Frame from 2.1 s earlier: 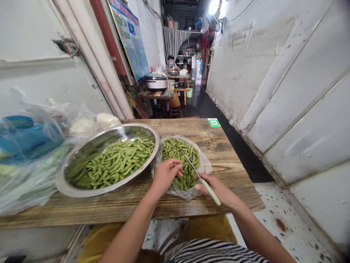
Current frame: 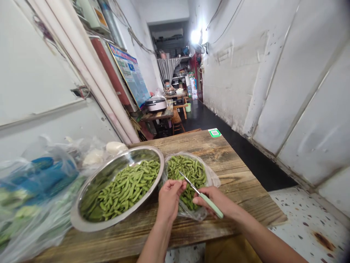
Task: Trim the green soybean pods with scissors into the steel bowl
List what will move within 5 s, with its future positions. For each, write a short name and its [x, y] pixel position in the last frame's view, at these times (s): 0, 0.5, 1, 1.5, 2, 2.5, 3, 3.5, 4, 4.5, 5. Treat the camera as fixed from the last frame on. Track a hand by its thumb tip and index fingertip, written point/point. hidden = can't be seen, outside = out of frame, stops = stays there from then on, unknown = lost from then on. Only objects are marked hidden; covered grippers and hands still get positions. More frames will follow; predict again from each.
scissors with pale green handles: [200, 194] [208, 185] [211, 188] [207, 189] [205, 194] [204, 195] [204, 195] [205, 191] [207, 193] [206, 194] [205, 196]
green soybean pod: hidden hidden hidden [184, 176] [185, 185] [183, 186] [182, 185] hidden hidden hidden hidden
left hand: [184, 181]/[180, 184] [173, 180]/[175, 178] [189, 182]/[190, 181] [185, 176]/[185, 171] [187, 180]/[186, 178] [187, 183]/[185, 184] [180, 180]/[176, 182] [155, 177]/[150, 175] [179, 184]/[177, 188] [181, 183]/[182, 179] [186, 182]/[187, 180]
right hand: [193, 202]/[197, 203] [200, 191]/[203, 190] [204, 195]/[208, 192] [201, 199]/[203, 189] [198, 203]/[201, 200] [196, 201]/[203, 203] [196, 203]/[198, 203] [199, 198]/[202, 199] [201, 199]/[202, 199] [200, 201]/[202, 200] [198, 204]/[204, 204]

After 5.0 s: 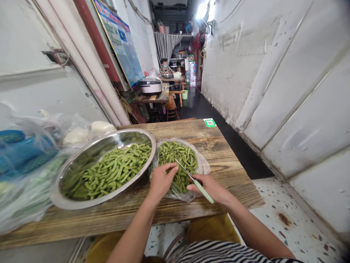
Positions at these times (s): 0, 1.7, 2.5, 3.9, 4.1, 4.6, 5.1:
green soybean pod: [175, 169] [124, 151] hidden hidden hidden hidden hidden
left hand: [177, 167]/[178, 165] [142, 157]/[135, 151] [175, 170]/[178, 165] [176, 164]/[171, 163] [176, 163]/[172, 162] [179, 166]/[177, 167] [154, 156]/[156, 150]
right hand: [187, 188]/[193, 188] [189, 180]/[191, 183] [190, 183]/[191, 184] [188, 184]/[187, 185] [186, 187]/[186, 186] [184, 186]/[188, 190] [187, 182]/[190, 183]

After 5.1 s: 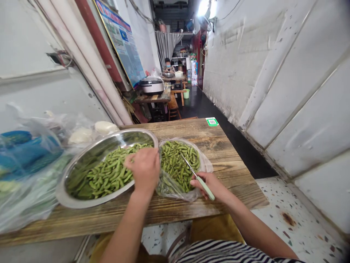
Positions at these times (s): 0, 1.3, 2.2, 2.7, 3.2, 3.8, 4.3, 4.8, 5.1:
left hand: [156, 156]/[158, 150] [183, 167]/[184, 166] [183, 167]/[183, 167] [177, 162]/[175, 162] [158, 160]/[155, 158] [173, 160]/[174, 160] [175, 158]/[172, 159] [175, 160]/[172, 162] [175, 162]/[173, 163]
right hand: [190, 181]/[193, 182] [190, 183]/[192, 184] [191, 183]/[193, 185] [188, 185]/[187, 183] [187, 183]/[189, 185] [193, 181]/[195, 182] [188, 185]/[188, 184] [183, 185]/[185, 184] [181, 185]/[186, 186]

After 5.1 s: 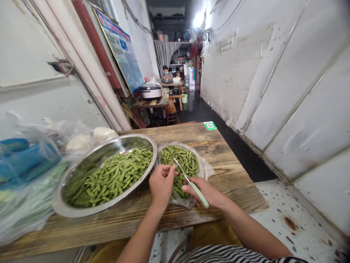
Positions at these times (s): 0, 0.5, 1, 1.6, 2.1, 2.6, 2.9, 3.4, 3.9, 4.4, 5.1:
scissors with pale green handles: [190, 183] [194, 182] [193, 185] [197, 182] [198, 181] [200, 181] [199, 180] [199, 180] [196, 183] stops
green soybean pod: [174, 168] [175, 171] [175, 176] [129, 163] hidden hidden hidden hidden hidden hidden hidden
left hand: [175, 167]/[172, 168] [176, 168]/[177, 165] [176, 171]/[178, 178] [138, 163]/[132, 156] [173, 166]/[172, 162] [168, 169]/[176, 164] [169, 171]/[173, 169] [177, 167]/[178, 165] [174, 165]/[171, 163] [176, 168]/[173, 169] [173, 168]/[173, 164]
right hand: [181, 190]/[185, 190] [186, 187]/[187, 186] [186, 194]/[190, 179] [190, 189]/[197, 187] [193, 189]/[199, 187] [196, 188]/[200, 185] [195, 188]/[199, 185] [194, 187]/[196, 182] [189, 193]/[191, 185] [185, 190]/[185, 188] [187, 193]/[187, 183]

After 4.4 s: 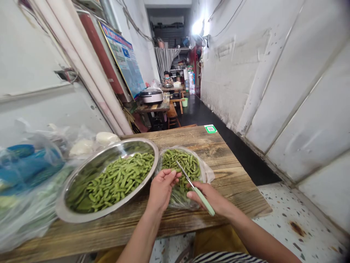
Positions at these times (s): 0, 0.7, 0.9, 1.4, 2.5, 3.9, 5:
scissors with pale green handles: [194, 187] [195, 186] [195, 186] [196, 188] [202, 175] [201, 173] [197, 162]
left hand: [177, 171]/[174, 172] [175, 172]/[174, 167] [175, 172]/[175, 168] [177, 175]/[177, 172] [178, 157]/[179, 158] [173, 157]/[179, 151] [180, 156]/[178, 151]
right hand: [186, 194]/[187, 192] [188, 197]/[189, 186] [188, 196]/[189, 188] [188, 198]/[193, 193] [195, 176]/[198, 175] [198, 176]/[199, 170] [190, 166]/[195, 156]

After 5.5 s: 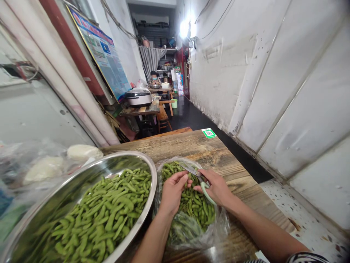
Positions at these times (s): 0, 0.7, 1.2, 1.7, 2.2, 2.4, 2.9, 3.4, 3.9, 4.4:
scissors with pale green handles: [201, 180] [200, 183] [200, 187] [200, 188] [199, 186] [199, 186] [198, 189] [204, 174] [204, 174] [200, 185]
green soybean pod: [187, 178] [183, 172] [183, 180] [180, 180] [177, 177] [177, 177] [176, 179] hidden hidden hidden
left hand: [189, 175]/[188, 172] [184, 174]/[185, 172] [187, 179]/[187, 180] [184, 182]/[183, 180] [180, 177]/[175, 177] [179, 177]/[175, 177] [178, 178]/[174, 178] [180, 170]/[181, 167] [185, 171]/[185, 172] [183, 177]/[178, 175]
right hand: [195, 188]/[198, 172] [194, 192]/[196, 176] [194, 198]/[198, 191] [195, 197]/[198, 192] [194, 200]/[195, 184] [194, 200]/[195, 184] [193, 202]/[199, 195] [199, 177]/[202, 175] [199, 178]/[202, 175] [196, 197]/[196, 186]

